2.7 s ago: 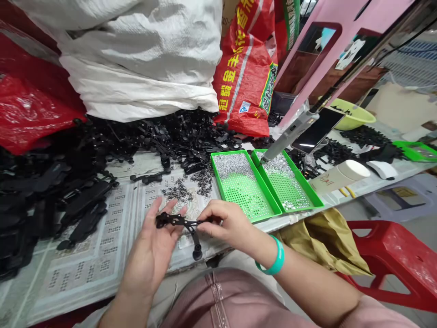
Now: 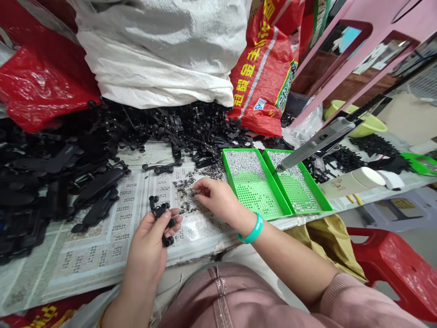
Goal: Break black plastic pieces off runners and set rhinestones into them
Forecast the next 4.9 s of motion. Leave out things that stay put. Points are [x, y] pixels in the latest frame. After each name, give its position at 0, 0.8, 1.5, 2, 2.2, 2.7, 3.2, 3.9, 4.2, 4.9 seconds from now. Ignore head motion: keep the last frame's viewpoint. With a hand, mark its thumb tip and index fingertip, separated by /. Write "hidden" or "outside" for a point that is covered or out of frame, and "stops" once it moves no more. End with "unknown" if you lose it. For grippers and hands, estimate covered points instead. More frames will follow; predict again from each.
black plastic hinged arm linkage: [161, 216] [166, 208] [171, 210] [191, 215] [184, 214] [179, 219] [186, 234] [187, 236] [188, 235] [191, 233]
left hand: [172, 210]/[169, 210] [187, 204]/[176, 203] [190, 205]/[180, 205] [203, 220]/[197, 213] [188, 216]/[178, 210] [183, 215]/[174, 214] [188, 222]/[184, 216] [189, 219]/[187, 218] [189, 219]/[187, 218] [193, 219]/[190, 217]
right hand: [199, 196]/[194, 192] [194, 201]/[192, 196] [192, 208]/[191, 206] [193, 203]/[194, 207] [192, 206]/[194, 209] [191, 215]/[193, 218] [189, 217]/[192, 219] [191, 218]/[195, 219] [192, 218]/[196, 220] [195, 218]/[199, 219]

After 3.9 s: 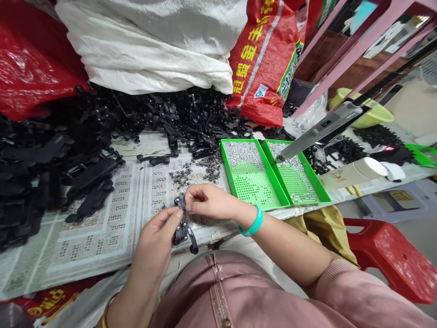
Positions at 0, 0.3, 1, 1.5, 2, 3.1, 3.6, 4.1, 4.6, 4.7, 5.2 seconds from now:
black plastic hinged arm linkage: [183, 226] [184, 225] [187, 223] [183, 218] [168, 211] hidden hidden [200, 191] [189, 192] stops
left hand: [184, 210]/[183, 209] [185, 210]/[184, 209] [189, 209]/[186, 207] [182, 206]/[176, 204] [173, 212]/[170, 210] unknown
right hand: [186, 209]/[191, 210] [188, 209]/[192, 210] [191, 208]/[195, 210] [186, 210]/[191, 212] [191, 177]/[192, 179] unknown

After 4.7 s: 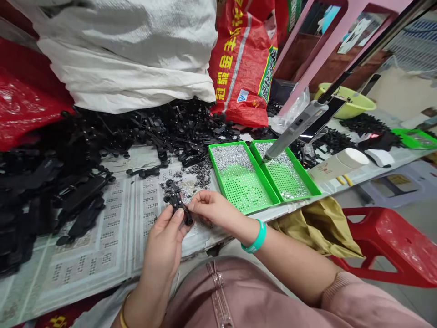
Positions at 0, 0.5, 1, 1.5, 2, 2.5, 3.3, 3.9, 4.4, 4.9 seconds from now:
black plastic hinged arm linkage: [177, 201] [179, 204] [177, 201] [190, 196] [210, 185] [199, 204] [193, 205] [191, 217] [190, 213] [188, 213]
black plastic base plate: hidden hidden hidden hidden hidden hidden [150, 207] [165, 228] [173, 236] [171, 232]
left hand: [185, 208]/[183, 201] [190, 210]/[185, 204] [187, 209]/[184, 201] [188, 201]/[191, 204] [171, 180]/[171, 175] [90, 150]/[76, 154] [161, 193]/[156, 179] [182, 220]/[174, 206] [178, 216]/[168, 200] [185, 220]/[182, 218]
right hand: [188, 207]/[194, 210] [188, 210]/[193, 210] [188, 206]/[194, 208] [187, 190]/[185, 179] [201, 178]/[204, 173] [188, 200]/[192, 194] [182, 209]/[181, 197] [185, 226]/[184, 217] [178, 214]/[182, 210] [180, 216]/[179, 208]

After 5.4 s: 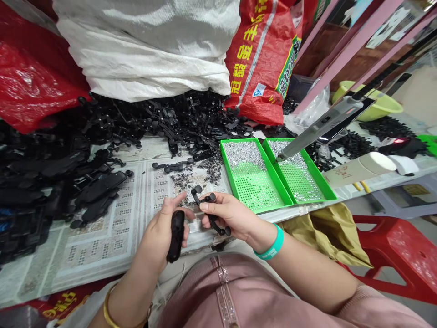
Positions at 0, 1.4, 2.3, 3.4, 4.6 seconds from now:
black plastic hinged arm linkage: [209, 210] [209, 220] [211, 220] [198, 212] [189, 212]
black plastic base plate: [176, 236] [183, 220] [184, 221] [191, 219] [183, 213]
left hand: [176, 198]/[184, 195] [178, 210]/[183, 205] [181, 211]/[185, 204] [189, 212]/[190, 201] [193, 213]/[185, 195]
right hand: [198, 206]/[200, 208] [196, 210]/[198, 211] [199, 214]/[202, 216] [193, 211]/[191, 209] [189, 210]/[190, 204]

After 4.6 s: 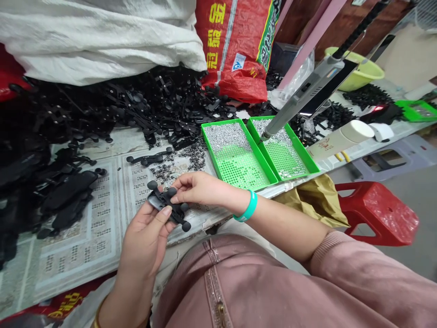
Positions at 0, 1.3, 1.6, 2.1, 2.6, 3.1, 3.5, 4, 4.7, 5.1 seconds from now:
black plastic hinged arm linkage: [170, 203] [163, 212] [163, 212] [151, 206] [172, 211] [141, 198] [143, 201] [149, 202] [159, 203] [156, 199]
black plastic base plate: [164, 206] [165, 217] [165, 216] [155, 209] [174, 217] hidden hidden hidden [169, 201] [166, 200]
black plastic cover plate: hidden hidden hidden hidden [175, 182] [160, 198] [159, 201] [163, 201] [170, 194] [166, 193]
left hand: [174, 204]/[164, 187] [167, 208]/[156, 198] [169, 209]/[156, 198] [160, 203]/[148, 188] [175, 203]/[163, 190] [165, 194]/[142, 186] [156, 197]/[143, 192] [161, 199]/[149, 195] [160, 203]/[153, 193] [153, 197]/[152, 192]
right hand: [170, 202]/[171, 195] [172, 149]/[170, 147] [170, 132]/[173, 135] [167, 163]/[159, 158] [174, 174]/[168, 168] [175, 193]/[182, 189] [175, 196]/[181, 193] [179, 198]/[184, 195] [184, 184]/[182, 184] [174, 208]/[176, 192]

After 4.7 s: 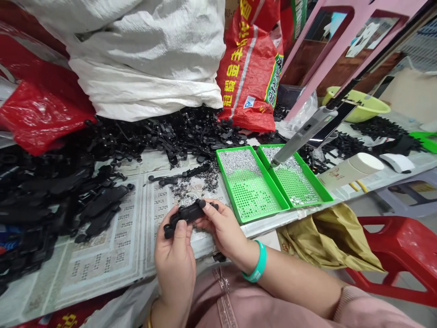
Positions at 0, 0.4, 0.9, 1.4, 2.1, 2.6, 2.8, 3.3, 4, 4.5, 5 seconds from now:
black plastic hinged arm linkage: [179, 220] [177, 216] [180, 222] [190, 214] [198, 219] [196, 216] [199, 217] [210, 214] [211, 209] [216, 205] [218, 205]
black plastic base plate: [187, 219] [185, 218] [185, 223] [191, 219] [199, 226] [197, 222] [201, 221] hidden hidden hidden hidden
black plastic cover plate: [188, 212] [186, 211] [188, 230] [193, 224] [202, 231] [201, 227] [204, 226] [212, 227] [213, 220] [221, 213] [223, 212]
grey electric screwdriver: [304, 136] [304, 136] [304, 136] [304, 136] [304, 136] [304, 136] [304, 136] [304, 136] [304, 136] [324, 137] [308, 164]
left hand: [180, 220]/[174, 210] [174, 213]/[173, 209] [179, 220]/[185, 216] [181, 231]/[181, 228] [194, 237]/[192, 241] [191, 232]/[190, 238] [196, 232]/[187, 221] [218, 225]/[208, 224] [217, 214]/[213, 216] [221, 210]/[216, 213] [225, 209]/[218, 211]
right hand: [202, 204]/[199, 204] [192, 225]/[194, 211] [201, 224]/[199, 216] [206, 224]/[207, 213] [217, 225]/[214, 216] [214, 221]/[211, 217] [212, 223]/[212, 217] [245, 185]/[240, 193] [291, 157]/[309, 140] [299, 152]/[295, 150] [294, 168]/[278, 173]

